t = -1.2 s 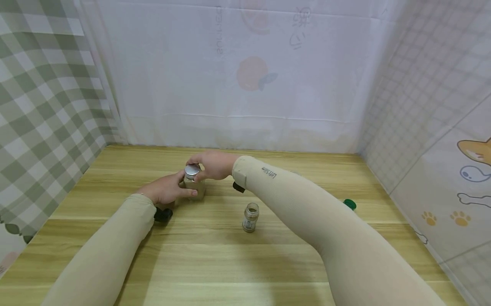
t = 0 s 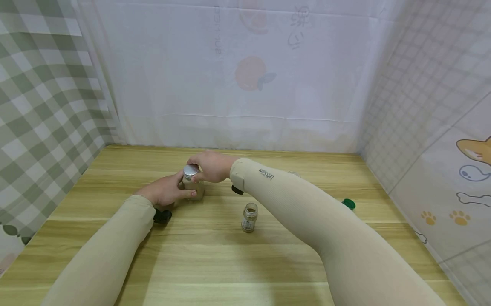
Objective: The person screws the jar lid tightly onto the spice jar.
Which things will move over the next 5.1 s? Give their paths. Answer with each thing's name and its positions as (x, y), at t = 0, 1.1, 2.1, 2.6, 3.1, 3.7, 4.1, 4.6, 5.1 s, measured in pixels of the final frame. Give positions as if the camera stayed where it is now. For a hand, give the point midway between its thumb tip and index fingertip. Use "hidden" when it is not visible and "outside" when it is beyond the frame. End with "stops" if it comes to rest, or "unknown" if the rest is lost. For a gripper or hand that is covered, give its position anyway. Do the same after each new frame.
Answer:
left hand: (200, 180) (200, 180) (200, 183) (200, 183) (200, 183) (197, 182) (186, 157) (215, 173) (249, 207)
right hand: (193, 177) (193, 177) (239, 147) (277, 144) (313, 161) (331, 185) (336, 193) (347, 200) (352, 206)

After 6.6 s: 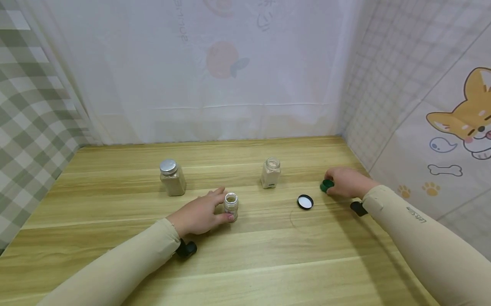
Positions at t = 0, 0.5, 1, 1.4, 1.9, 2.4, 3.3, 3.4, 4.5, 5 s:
green plastic jar lid: (327, 185) (326, 184) (324, 182) (322, 181) (314, 180) (306, 182) (281, 188) (276, 189) (248, 196) (245, 198)
right hand: (333, 188) (331, 188) (330, 186) (328, 184) (319, 185) (311, 187) (287, 191) (283, 192) (253, 199) (250, 202)

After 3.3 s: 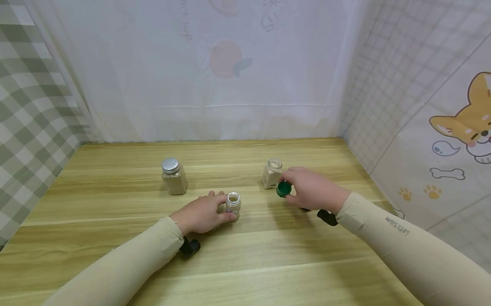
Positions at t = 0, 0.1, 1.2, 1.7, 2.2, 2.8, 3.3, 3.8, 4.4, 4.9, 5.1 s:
green plastic jar lid: (284, 189) (279, 190) (251, 197) (248, 198) (248, 198) (247, 197) (244, 196) (240, 196) (237, 197) stops
right hand: (289, 192) (285, 193) (255, 200) (252, 203) (252, 202) (250, 201) (246, 201) (241, 203) stops

